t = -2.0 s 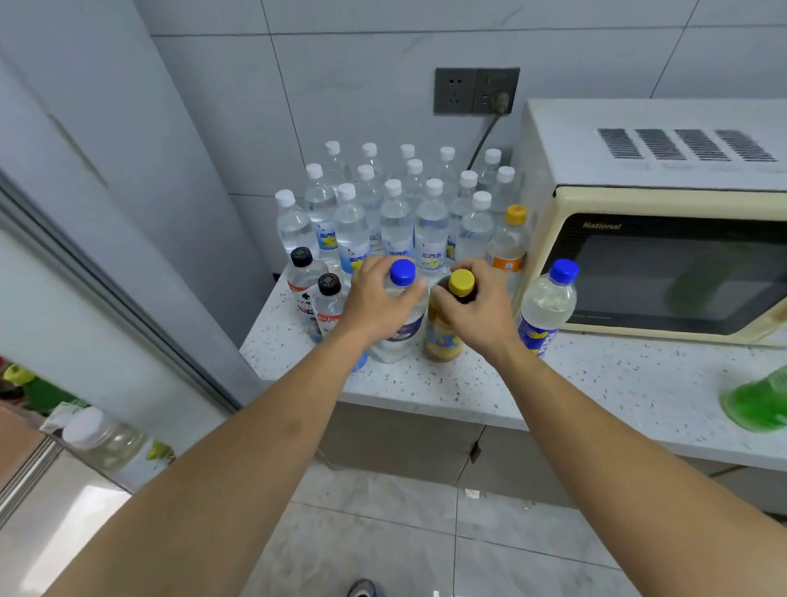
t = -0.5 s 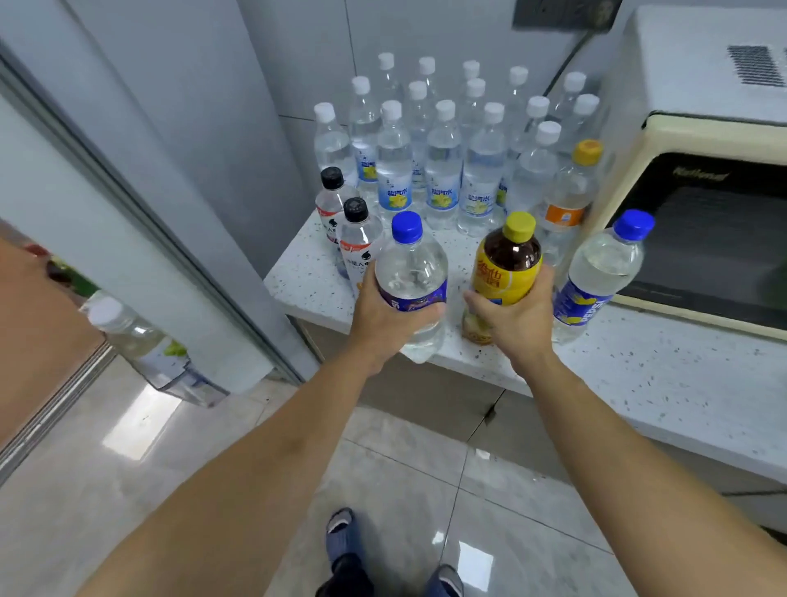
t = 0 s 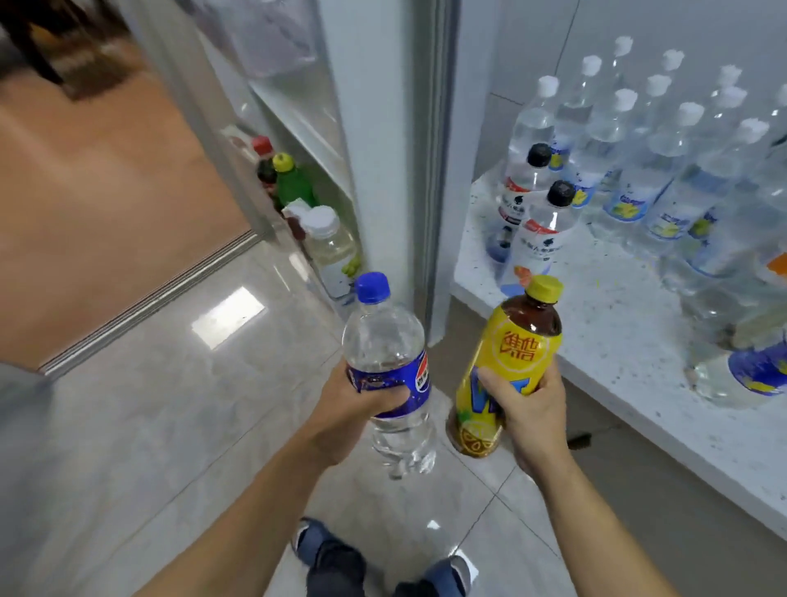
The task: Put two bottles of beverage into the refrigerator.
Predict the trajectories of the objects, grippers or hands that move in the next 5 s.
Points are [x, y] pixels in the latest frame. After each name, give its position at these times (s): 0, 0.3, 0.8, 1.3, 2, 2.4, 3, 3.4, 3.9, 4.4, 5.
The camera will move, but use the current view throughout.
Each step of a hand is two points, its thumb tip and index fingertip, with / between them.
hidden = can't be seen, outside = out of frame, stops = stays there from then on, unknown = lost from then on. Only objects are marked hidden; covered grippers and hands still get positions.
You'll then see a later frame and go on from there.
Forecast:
clear Pepsi bottle with blue cap: [390, 379] [240, 398] [97, 376] [83, 265] [166, 133] [217, 94] [265, 72] [272, 71] [257, 65] [250, 72] [254, 117]
yellow Vita lemon tea bottle: [507, 367] [337, 382] [162, 326] [145, 230] [208, 130] [244, 98] [273, 67] [263, 56] [271, 75] [272, 83] [263, 113]
left hand: [408, 398]/[405, 349] [211, 387]/[245, 365] [39, 349]/[81, 349] [49, 228]/[71, 242] [138, 96]/[156, 106] [191, 66]/[203, 57] [242, 52]/[252, 39] [249, 50]/[260, 34] [240, 6]/[248, 24] [212, 24]/[230, 26] [222, 87]/[230, 121]
right hand: [477, 377]/[501, 349] [307, 396]/[327, 367] [127, 314]/[159, 302] [117, 220]/[142, 220] [190, 125]/[212, 116] [227, 92]/[246, 81] [249, 62]/[280, 50] [246, 44]/[268, 30] [265, 32]/[286, 58] [272, 72]/[269, 86] [245, 109]/[253, 131]

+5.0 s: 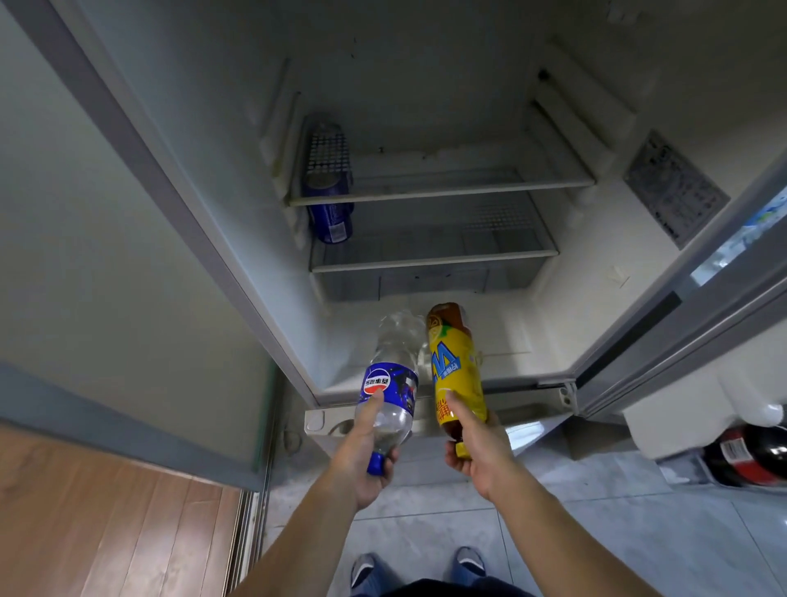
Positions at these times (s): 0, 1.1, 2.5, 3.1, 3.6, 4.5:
clear Pepsi bottle with blue cap: [391, 384] [382, 238] [373, 220] [373, 220] hidden hidden
yellow Vita lemon tea bottle: [455, 373] [430, 225] [418, 204] [418, 204] hidden hidden
left hand: [384, 391]/[393, 423] [405, 280]/[360, 243] [417, 365]/[420, 331] [458, 539]/[496, 534] unknown
right hand: [445, 391]/[454, 407] [411, 265]/[438, 243] [442, 302]/[447, 281] outside unknown

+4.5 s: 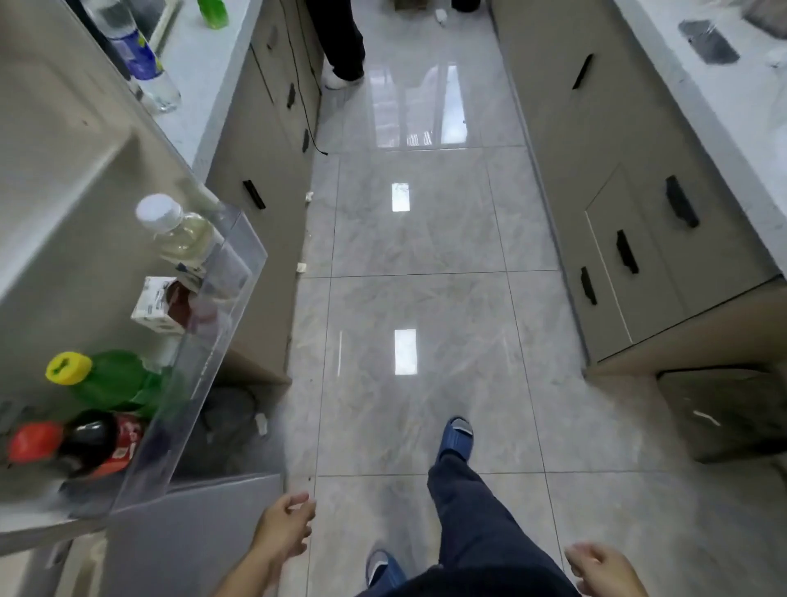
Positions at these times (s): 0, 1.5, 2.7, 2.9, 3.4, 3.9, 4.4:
black-capped drink bottle with white and dark blue label: hidden [39, 182] [39, 182] [39, 182] [21, 188] [115, 143] [160, 123]
black-capped drink bottle with grapefruit label: hidden [94, 197] [99, 199] [99, 186] [97, 157] [114, 154] [161, 127]
left hand: [309, 508]/[309, 505] [311, 235]/[313, 238] [132, 122]/[117, 121] [94, 121]/[79, 139] [33, 148]/outside [116, 114]/[80, 127] [149, 91]/[125, 113]
right hand: [565, 558]/[573, 571] [429, 189]/[432, 182] [102, 145]/[52, 130] [92, 133]/[48, 120] [85, 117]/[53, 90] [108, 119]/[77, 92] [145, 89]/[130, 75]

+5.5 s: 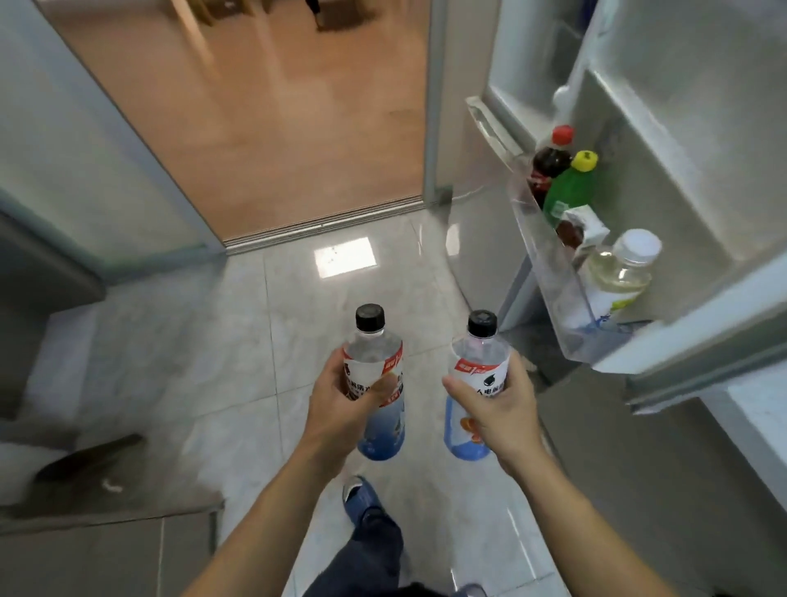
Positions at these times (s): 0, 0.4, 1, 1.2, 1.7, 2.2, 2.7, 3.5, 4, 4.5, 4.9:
black-capped drink bottle with white and dark blue label: [375, 384] [296, 270] [322, 120] [342, 92] [374, 62] [424, 46] [506, 34] [540, 67] [528, 67] [520, 75] [569, 34]
black-capped drink bottle with grapefruit label: [475, 385] [380, 282] [390, 145] [408, 123] [424, 91] [463, 83] [544, 72] [559, 79] [549, 85] [562, 94] [614, 65]
left hand: [395, 375]/[372, 342] [308, 260]/[286, 236] [331, 95]/[320, 89] [352, 67]/[342, 64] [380, 39]/[378, 32] [427, 27]/[434, 13] [508, 7]/outside [542, 42]/[549, 46] [538, 28]/[535, 41] [512, 43]/[512, 57] outside/[552, 14]
right hand: [447, 382]/[472, 356] [339, 263]/[368, 237] [360, 117]/[382, 93] [380, 94]/[402, 71] [397, 49]/[421, 52] [440, 41]/[465, 42] [523, 27]/[556, 33] [555, 34]/[575, 42] [562, 35]/[555, 66] [576, 51]/[566, 76] [597, 33]/[609, 61]

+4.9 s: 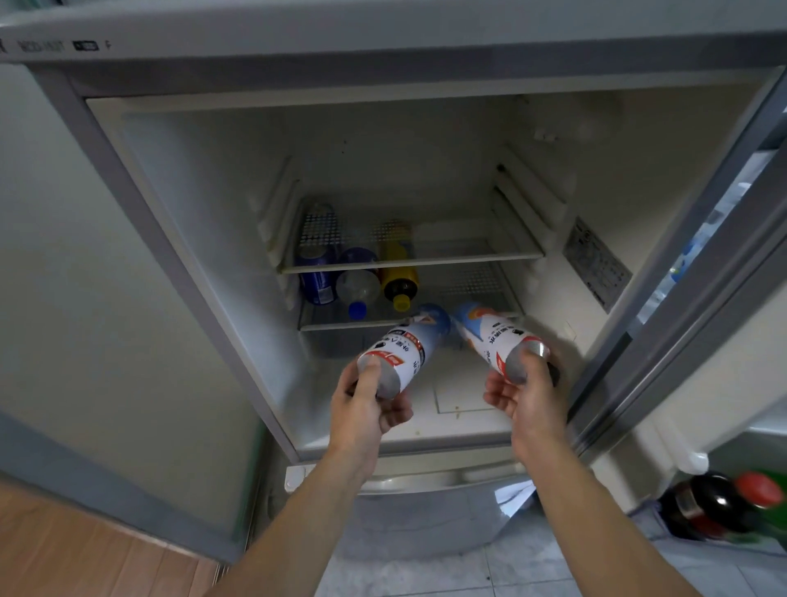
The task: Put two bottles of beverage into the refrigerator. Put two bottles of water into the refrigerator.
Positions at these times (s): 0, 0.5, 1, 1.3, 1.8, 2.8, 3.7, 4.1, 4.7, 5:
black-capped drink bottle with white and dark blue label: [401, 352] [438, 299] [436, 277] [434, 267] [432, 261] [435, 271] [435, 271] hidden hidden hidden
black-capped drink bottle with grapefruit label: [502, 342] [477, 300] [465, 278] [466, 267] [467, 263] [471, 272] [471, 272] hidden hidden hidden
left hand: [374, 359]/[375, 360] [450, 322]/[420, 289] [435, 319]/[434, 279] [435, 307]/[441, 270] [442, 320]/[445, 279] [420, 412]/[426, 384] outside outside outside outside
right hand: [521, 354]/[518, 350] [461, 332]/[491, 295] [471, 323]/[483, 269] [474, 316]/[476, 263] [466, 312]/[473, 257] [462, 388]/[469, 367] outside outside outside outside

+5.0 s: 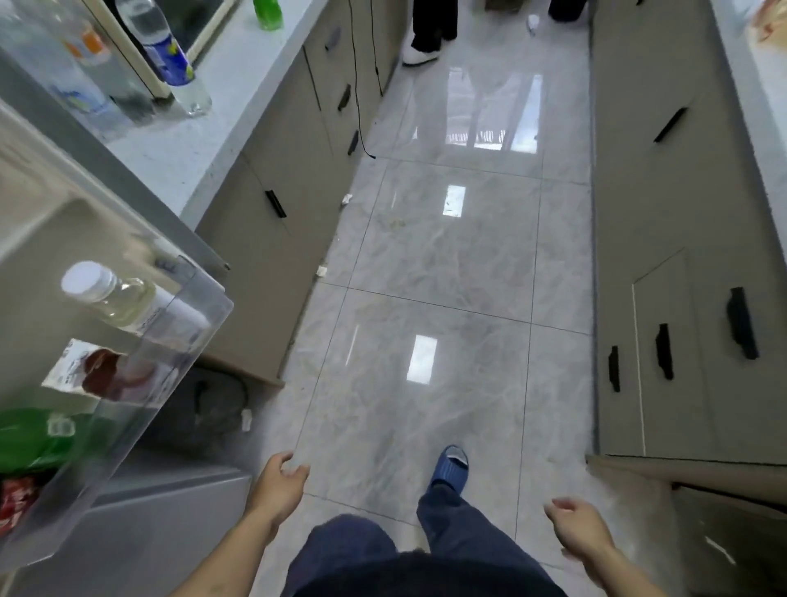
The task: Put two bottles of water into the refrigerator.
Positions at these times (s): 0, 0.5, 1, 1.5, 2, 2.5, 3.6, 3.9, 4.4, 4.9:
white-capped water bottle with lemon label: hidden hidden outside outside outside outside outside [18, 158] [57, 162] [70, 198]
white-capped water bottle with lemon label: hidden [2, 126] [2, 126] [2, 126] [2, 126] [2, 126] [13, 132] [21, 119] [82, 119] [101, 125]
left hand: [307, 467]/[292, 456] [330, 428]/[319, 426] [337, 329]/[326, 335] [330, 237]/[323, 246] [307, 225]/[300, 237] [89, 133]/[71, 134] outside outside outside [80, 138]/[40, 167]
right hand: [546, 507]/[551, 510] [507, 321]/[508, 324] [499, 258]/[500, 263] [487, 202]/[493, 200] [373, 157]/[376, 160] [125, 104]/[117, 106] outside outside [4, 68]/[12, 62] [93, 114]/[65, 81]

